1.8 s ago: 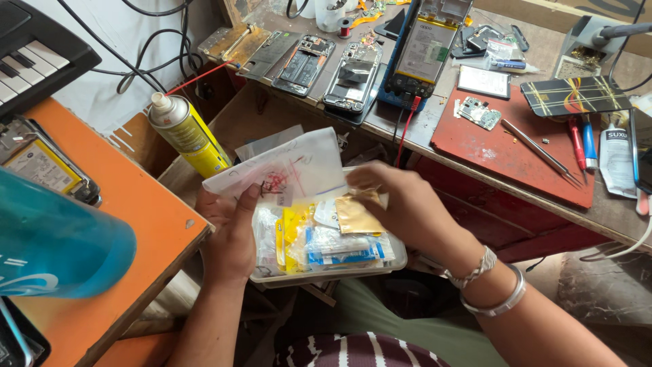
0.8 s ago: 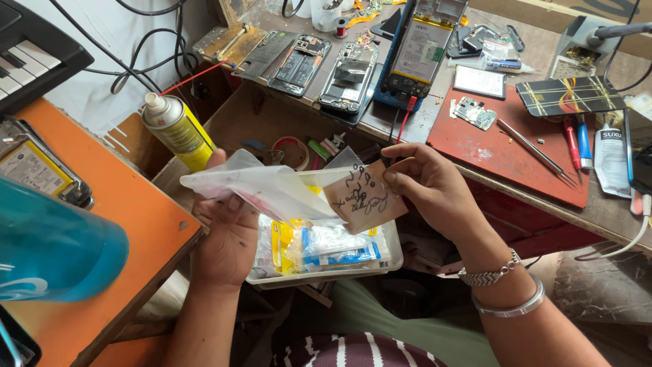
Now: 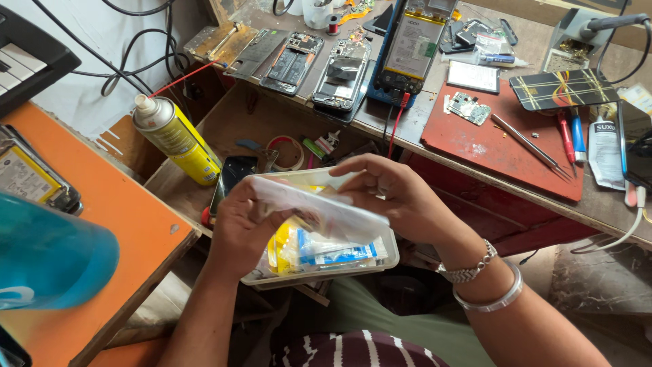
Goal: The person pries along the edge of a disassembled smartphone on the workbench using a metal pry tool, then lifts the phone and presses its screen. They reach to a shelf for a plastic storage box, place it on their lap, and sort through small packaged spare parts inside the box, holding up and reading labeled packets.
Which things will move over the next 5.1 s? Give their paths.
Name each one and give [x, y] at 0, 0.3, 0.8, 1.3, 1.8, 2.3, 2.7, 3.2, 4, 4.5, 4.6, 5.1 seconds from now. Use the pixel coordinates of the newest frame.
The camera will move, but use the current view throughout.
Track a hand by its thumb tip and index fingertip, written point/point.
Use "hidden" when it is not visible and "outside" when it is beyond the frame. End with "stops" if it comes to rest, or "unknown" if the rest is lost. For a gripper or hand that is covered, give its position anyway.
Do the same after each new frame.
bunch of translucent plastic parts packets: [314, 207] [261, 170] [265, 172] [274, 207] [293, 191] [298, 197] [281, 180] [272, 174] [261, 176] [256, 167] [258, 166] [297, 171]
white and orange printed packet: [323, 212] [323, 212] [333, 212] [341, 202] [343, 199] hidden hidden hidden hidden hidden hidden hidden
white and yellow Maxx packet: hidden hidden hidden [353, 222] [353, 222] [353, 222] [353, 222] [331, 221] [350, 176] [361, 207] [360, 207] [321, 181]
left hand: [288, 210]/[284, 186] [242, 190]/[221, 163] [242, 190]/[221, 165] [244, 210]/[223, 179] [258, 203]/[224, 156] [276, 201]/[259, 170] [257, 194]/[240, 165] [249, 191]/[229, 161] [243, 193]/[224, 164] [239, 189]/[220, 162] [241, 189]/[222, 166] [276, 184]/[258, 167]
right hand: [350, 203]/[337, 176] [353, 199]/[342, 173] [356, 229]/[340, 209] [374, 189]/[363, 163] [365, 189]/[354, 160] [332, 206]/[322, 171] [341, 199]/[331, 174] [347, 233]/[335, 213] [376, 181]/[370, 144] [382, 208]/[383, 194] [386, 212]/[387, 208] [357, 191]/[362, 181]

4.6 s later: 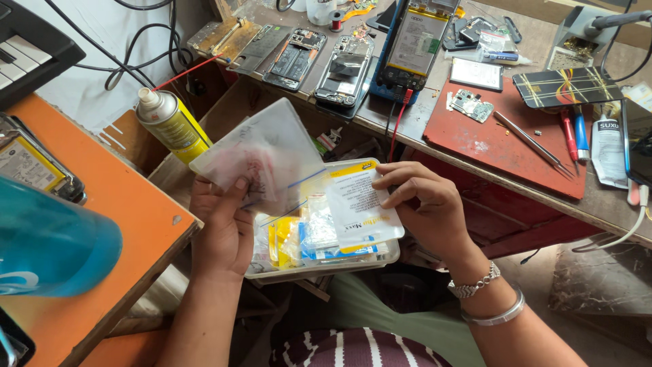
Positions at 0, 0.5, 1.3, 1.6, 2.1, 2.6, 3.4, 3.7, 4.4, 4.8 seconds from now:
bunch of translucent plastic parts packets: [260, 161] [299, 166] [294, 165] [275, 164] [267, 158] [268, 157] [252, 151] [253, 151] [252, 152] [262, 156]
white and yellow Maxx packet: [362, 203] [322, 176] [304, 185] [280, 180] [273, 176] [274, 175] [257, 171] [257, 170] [256, 171] [264, 172]
clear bag of tiny copper-colored parts: hidden hidden hidden [325, 225] [325, 225] [335, 230] [350, 198] [354, 199] [353, 201] [348, 205]
left hand: [243, 184]/[224, 160] [278, 179]/[260, 162] [291, 188]/[270, 157] [264, 189]/[244, 156] [257, 186]/[235, 157] [256, 185]/[235, 156] [243, 186]/[215, 160] [243, 187]/[217, 162] [242, 186]/[216, 161] [251, 188]/[228, 161]
right hand: [387, 209]/[388, 204] [358, 188]/[363, 177] [346, 170]/[357, 154] [351, 219]/[346, 190] [353, 226]/[327, 206] [343, 226]/[334, 218] [368, 170]/[358, 182] [369, 167]/[359, 176] [370, 166]/[359, 178] [363, 170]/[352, 176]

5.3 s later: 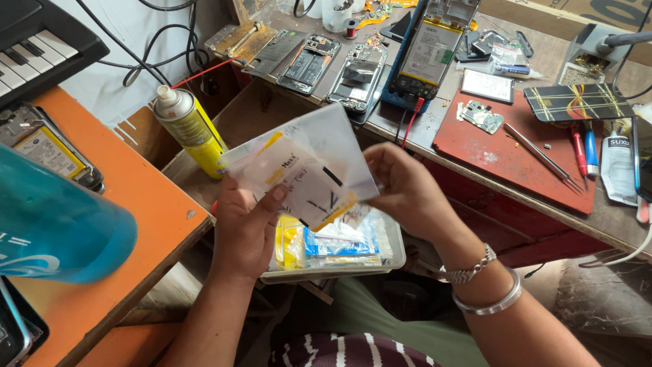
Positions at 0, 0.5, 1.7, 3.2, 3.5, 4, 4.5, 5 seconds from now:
bunch of translucent plastic parts packets: [301, 163] [312, 181] [282, 157] [318, 164] [311, 165] [279, 155] [295, 169] [300, 166]
white and yellow Maxx packet: [304, 183] [317, 200] [287, 177] [317, 183] [313, 184] [282, 173] [294, 189] [291, 184]
small clear packet with white insert: hidden [344, 248] [342, 220] hidden hidden hidden hidden hidden
small translucent white packet: hidden hidden hidden [346, 230] [346, 230] [338, 224] [371, 162] [362, 164]
left hand: [282, 191]/[264, 154] [296, 197]/[292, 170] [270, 186]/[262, 158] [301, 190]/[289, 159] [297, 188]/[283, 157] [268, 182]/[254, 154] [275, 190]/[275, 168] [276, 187]/[279, 165]
right hand: [352, 201]/[351, 166] [341, 208]/[331, 162] [363, 217]/[341, 199] [344, 193]/[338, 166] [348, 193]/[337, 164] [349, 249]/[327, 212] [381, 170]/[372, 155] [361, 158]/[344, 147]

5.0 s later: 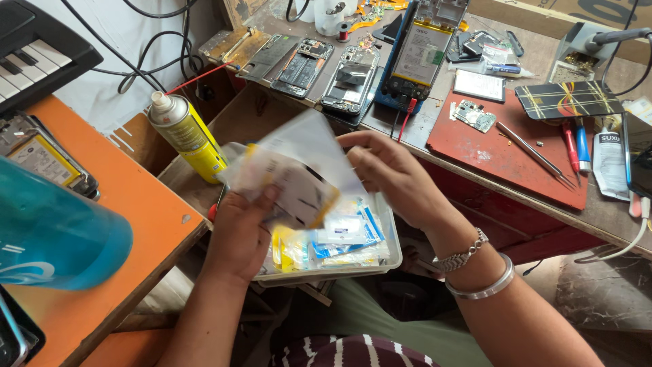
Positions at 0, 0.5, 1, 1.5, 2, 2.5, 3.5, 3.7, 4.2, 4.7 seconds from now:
bunch of translucent plastic parts packets: [295, 168] [269, 156] [273, 157] [277, 162] [266, 157] [305, 177] [314, 181] [311, 182] [279, 170] [277, 167]
white and yellow Maxx packet: [287, 187] [265, 179] [269, 180] [275, 182] [265, 180] [303, 192] [312, 199] [310, 200] [273, 189] [268, 185]
purple and white labeled packet: [341, 230] [339, 232] [342, 225] [356, 185] [354, 184] [362, 181] [360, 165] [360, 163] [397, 158] [404, 163]
left hand: [273, 190]/[274, 168] [254, 184]/[254, 163] [256, 187]/[259, 164] [262, 188]/[257, 162] [254, 186]/[256, 164] [283, 196]/[285, 168] [291, 201]/[293, 173] [288, 201]/[291, 175] [261, 193]/[267, 171] [260, 190]/[263, 164]
right hand: [356, 159]/[339, 149] [345, 254]/[326, 210] [354, 235]/[345, 221] [355, 191]/[355, 168] [363, 179]/[357, 163] [342, 198]/[338, 169] [346, 180]/[351, 159] [353, 167]/[358, 155] [390, 158]/[375, 161] [389, 163]/[378, 170]

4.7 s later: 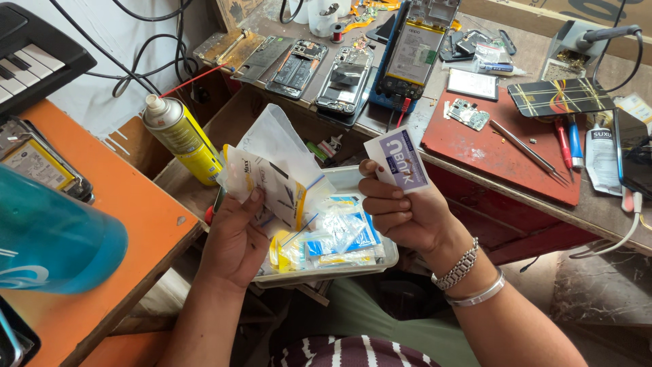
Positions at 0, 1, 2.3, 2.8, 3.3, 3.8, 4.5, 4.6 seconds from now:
bunch of translucent plastic parts packets: [273, 168] [256, 140] [259, 152] [264, 158] [274, 165] [310, 180] [290, 160] [283, 158]
white and yellow Maxx packet: [265, 187] [252, 166] [252, 175] [261, 183] [266, 186] [304, 198] [281, 182] [275, 183]
clear bag with handwritten phone models: hidden [334, 231] [353, 211] [353, 199] [357, 184] [357, 155] hidden hidden
left hand: [256, 191]/[259, 165] [244, 174]/[239, 149] [245, 185]/[242, 160] [252, 189]/[255, 166] [260, 189]/[263, 165] [288, 201]/[290, 171] [270, 186]/[272, 162] [265, 185]/[267, 161]
right hand: [384, 162]/[373, 170] [339, 258]/[321, 214] [351, 202]/[346, 167] [350, 196]/[351, 157] [359, 174]/[365, 141] [344, 158]/[346, 135] [337, 173]/[318, 174] [345, 166]/[323, 171]

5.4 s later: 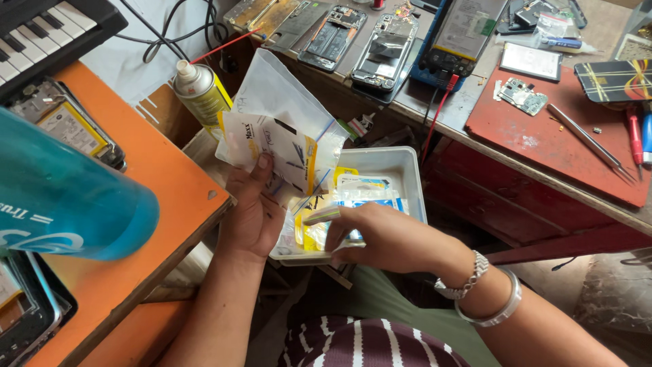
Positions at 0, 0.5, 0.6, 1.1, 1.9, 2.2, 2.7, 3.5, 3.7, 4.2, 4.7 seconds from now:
bunch of translucent plastic parts packets: [279, 122] [279, 120] [278, 122] [291, 134] [336, 161] [305, 137] [295, 132] [290, 127] [285, 127] [287, 133] [305, 141]
white and yellow Maxx packet: [268, 151] [267, 149] [266, 150] [283, 156] [333, 177] [298, 157] [290, 157] [281, 152] [276, 153] [282, 157] [301, 161]
small clear packet with flex cable: [328, 217] [358, 201] [359, 200] [363, 179] hidden hidden hidden hidden hidden hidden hidden
blue and white parts packet: [367, 208] [367, 208] [367, 208] [367, 208] [367, 208] [367, 208] [378, 229] [395, 153] [391, 171] [379, 147] [360, 159]
left hand: [265, 158]/[268, 134] [263, 159]/[268, 135] [263, 160]/[266, 136] [275, 164]/[273, 137] [311, 176]/[315, 145] [285, 162]/[288, 136] [279, 162]/[278, 133] [272, 159]/[274, 131] [271, 160]/[271, 131] [276, 163]/[278, 137] [290, 164]/[292, 141]
right hand: [337, 262]/[329, 244] [384, 197]/[368, 197] [386, 191]/[372, 193] [388, 171]/[380, 166] [389, 143]/[372, 135] [375, 200]/[365, 171] [372, 223]/[359, 199] [420, 151]/[420, 143] [416, 161]/[409, 159] [404, 168]/[402, 156] [381, 179]/[384, 156]

